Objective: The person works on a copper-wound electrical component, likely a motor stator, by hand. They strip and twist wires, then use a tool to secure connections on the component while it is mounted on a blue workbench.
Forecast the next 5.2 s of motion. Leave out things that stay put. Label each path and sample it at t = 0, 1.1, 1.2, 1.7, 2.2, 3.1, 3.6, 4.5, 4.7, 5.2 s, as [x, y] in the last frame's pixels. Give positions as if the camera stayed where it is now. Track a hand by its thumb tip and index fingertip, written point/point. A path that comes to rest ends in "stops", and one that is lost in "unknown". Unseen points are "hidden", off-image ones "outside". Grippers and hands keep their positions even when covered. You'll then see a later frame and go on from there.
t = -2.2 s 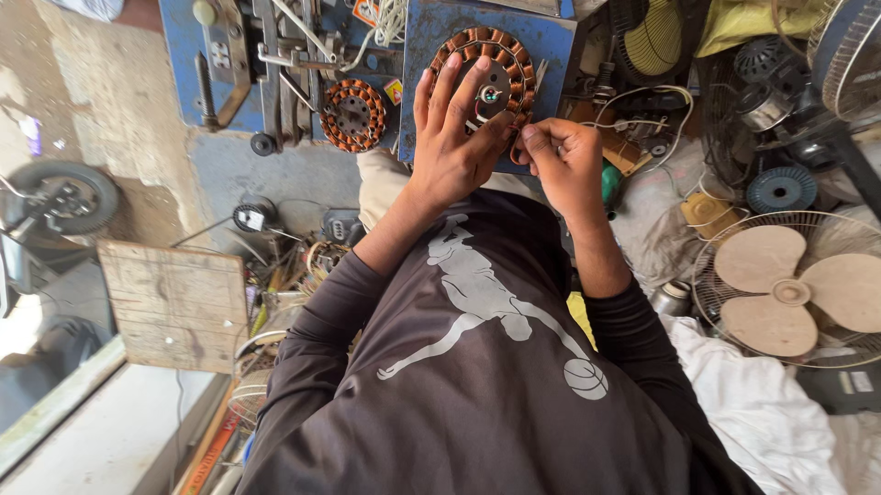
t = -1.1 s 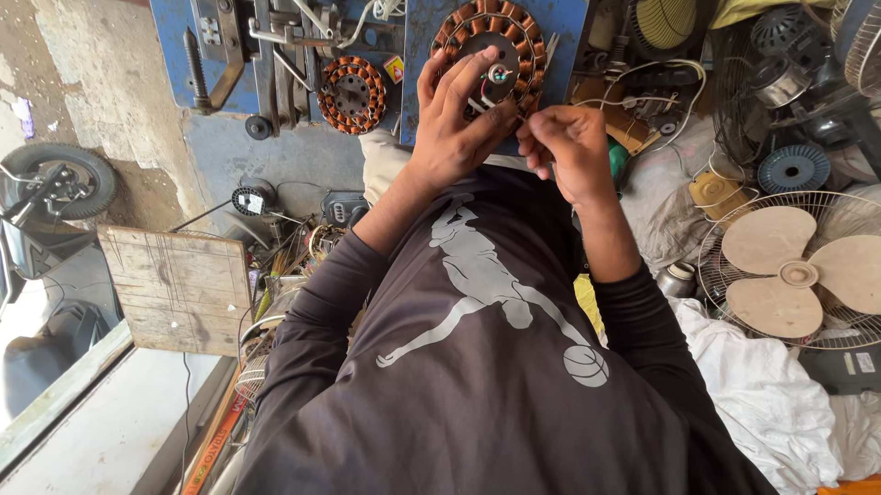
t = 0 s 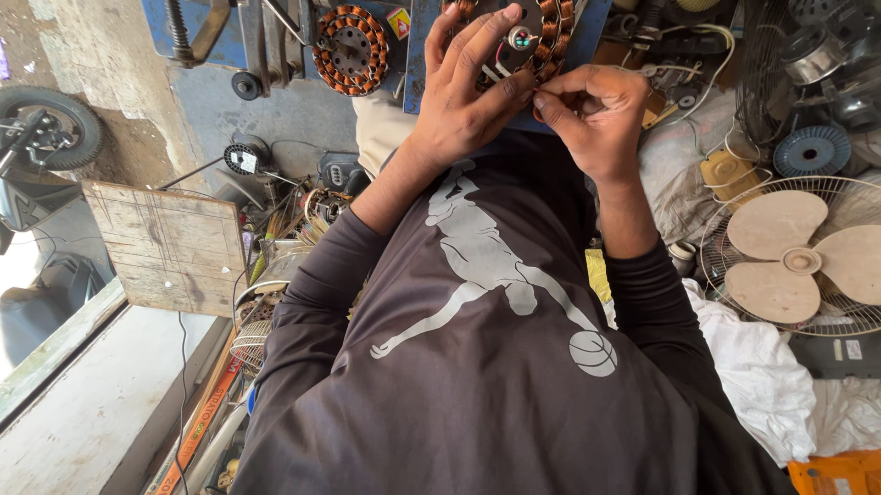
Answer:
large copper-wound stator with shaft: [512, 30] [515, 56] [514, 56] [515, 61] [516, 66] [512, 71] [506, 70] stops
left hand: [527, 97]/[527, 74] [516, 97]/[521, 74] [513, 95]/[520, 73] [506, 102]/[530, 75] [509, 109]/[528, 85] [510, 104]/[521, 86] [514, 100]/[515, 83] [510, 98]/[509, 88] [509, 100]/[511, 83] [502, 106]/[513, 79]

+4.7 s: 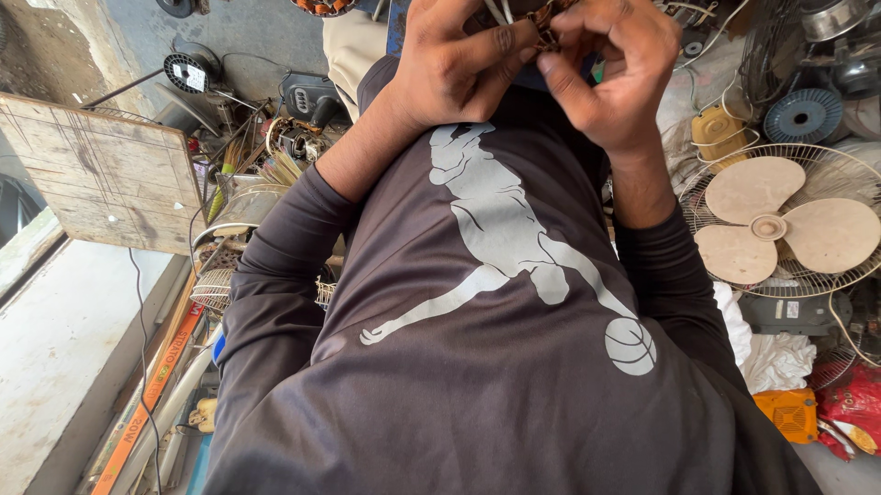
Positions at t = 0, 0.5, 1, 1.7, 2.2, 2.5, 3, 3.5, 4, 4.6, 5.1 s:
large copper-wound stator with shaft: [522, 11] [527, 6] [521, 11] [523, 8] [519, 8] [517, 6] outside outside stops
left hand: [528, 52]/[536, 32] [517, 58]/[538, 26] [509, 57]/[532, 26] [508, 52]/[533, 22] [504, 59]/[523, 28] [505, 48]/[523, 16] [505, 45]/[525, 12] [510, 42]/[519, 9] [509, 41]/[525, 11] [511, 49]/[527, 18] [502, 64]/[534, 26]
right hand: [551, 50]/[561, 28] [551, 50]/[556, 47] [554, 39]/[547, 60] [556, 41]/[568, 34] [537, 35]/[544, 37] [537, 42]/[543, 35] [526, 56]/[552, 38] [529, 50]/[550, 28] [544, 35]/[554, 16] [547, 27]/[560, 12] [561, 40]/[580, 25]

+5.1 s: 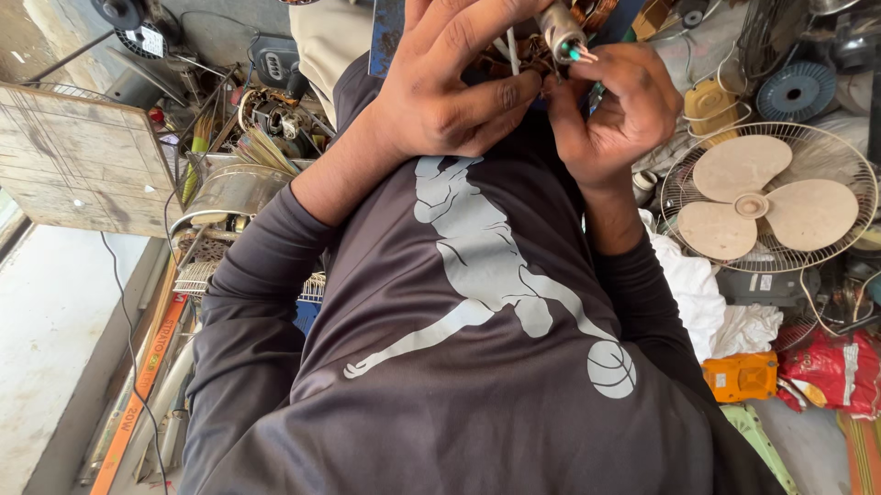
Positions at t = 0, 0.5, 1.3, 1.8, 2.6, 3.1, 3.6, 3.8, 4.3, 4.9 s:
large copper-wound stator with shaft: [537, 25] [533, 22] [516, 31] [532, 33] [517, 38] [519, 41] [517, 45] [516, 43] [524, 42] [517, 36]
left hand: [498, 104]/[533, 76] [497, 107]/[527, 75] [510, 89]/[530, 76] [498, 90]/[522, 60] [500, 101]/[518, 73] [498, 105]/[516, 78] [495, 102]/[519, 75] [496, 99]/[518, 75] [506, 100]/[524, 76] [500, 81]/[520, 58]
right hand: [560, 77]/[580, 67] [547, 92]/[548, 85] [542, 63]/[549, 57] [567, 120]/[562, 110] [523, 104]/[534, 111] [527, 108]/[536, 112] [527, 108]/[535, 102] [523, 109]/[526, 110] [544, 96]/[547, 74] [523, 84]/[529, 78]

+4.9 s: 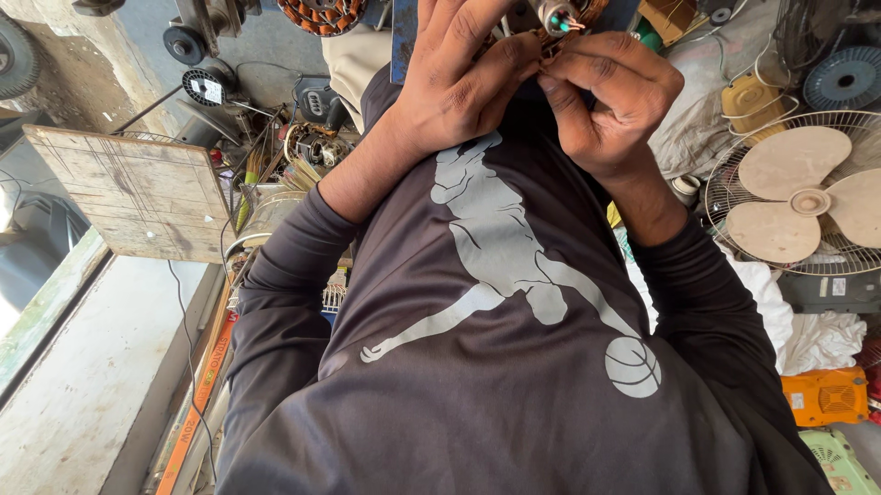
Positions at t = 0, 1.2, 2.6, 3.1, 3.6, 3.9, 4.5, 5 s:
large copper-wound stator with shaft: [534, 19] outside [520, 0] outside outside outside outside outside
left hand: [522, 66]/[539, 38] [532, 52]/[537, 16] [508, 66]/[531, 35] [507, 67]/[523, 33] [508, 77]/[530, 43] [509, 77]/[539, 46] [517, 75]/[540, 49] [521, 71]/[534, 42]
right hand: [544, 65]/[550, 59] [548, 63]/[555, 56] [554, 61]/[541, 75] [527, 76]/[538, 81] [550, 58]/[546, 72] [568, 66]/[581, 53] [554, 55]/[562, 60] [560, 76]/[561, 74]

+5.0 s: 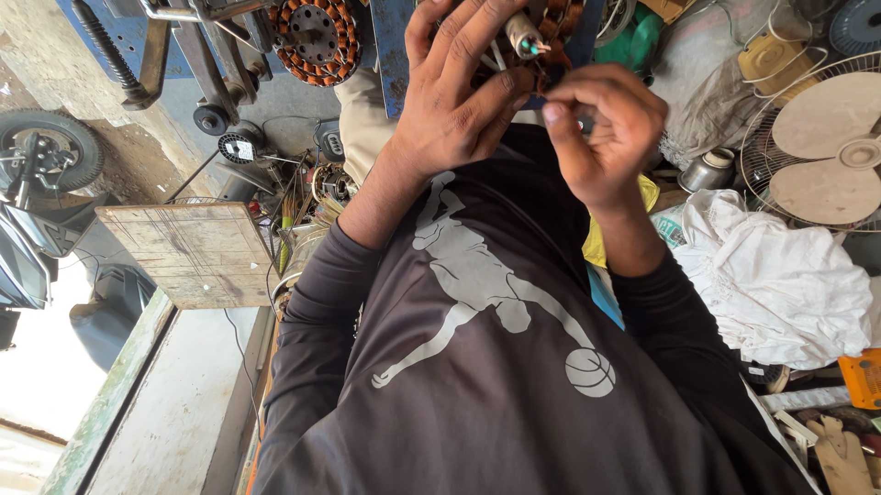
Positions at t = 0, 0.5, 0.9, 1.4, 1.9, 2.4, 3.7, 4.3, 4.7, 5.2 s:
large copper-wound stator with shaft: [512, 28] [498, 39] [493, 40] [505, 48] [504, 34] [509, 37] [494, 45] [489, 58] [490, 51] [498, 53]
left hand: [515, 99]/[521, 72] [511, 104]/[518, 80] [494, 127]/[508, 113] [520, 106]/[521, 84] [504, 87]/[500, 67] [504, 93]/[502, 76] [496, 103]/[511, 75] [491, 98]/[496, 74] [484, 105]/[491, 72] [477, 110]/[491, 76]
right hand: [550, 99]/[552, 96] [520, 113]/[527, 115] [522, 136]/[531, 121] [523, 115]/[533, 110] [533, 104]/[539, 99] [555, 88]/[563, 86] [511, 95]/[529, 81] [527, 93]/[534, 100] [528, 73]/[540, 92] [532, 87]/[532, 77]

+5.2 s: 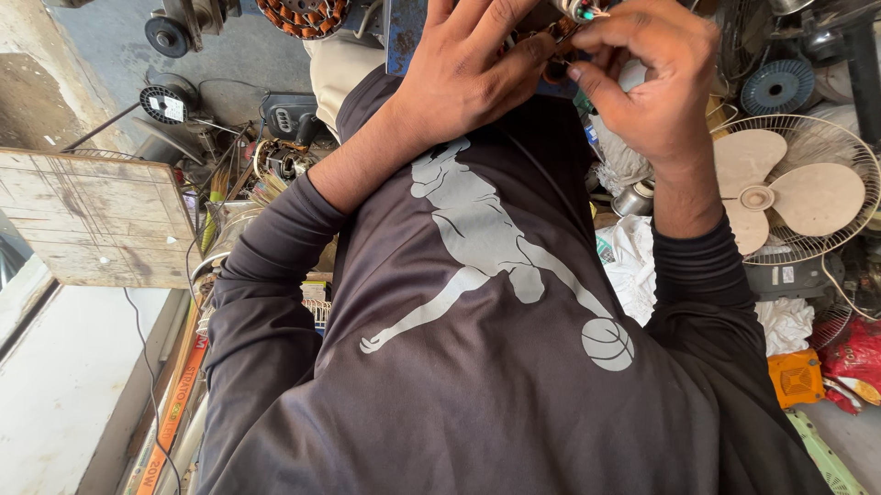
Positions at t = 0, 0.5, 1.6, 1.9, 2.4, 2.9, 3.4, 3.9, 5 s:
left hand: [510, 78]/[540, 40] [510, 80]/[539, 42] [527, 76]/[557, 47] [524, 76]/[556, 51] [524, 76]/[559, 52] [520, 79]/[561, 54] [519, 76]/[563, 51] [525, 76]/[564, 53] [527, 87]/[557, 63]
right hand: [578, 59]/[585, 46] [576, 64]/[581, 62] [561, 77]/[563, 79] [565, 82]/[570, 72] [566, 90]/[573, 82] [578, 80]/[565, 97] [564, 87]/[564, 86] [600, 78]/[576, 92] [561, 87]/[564, 85]

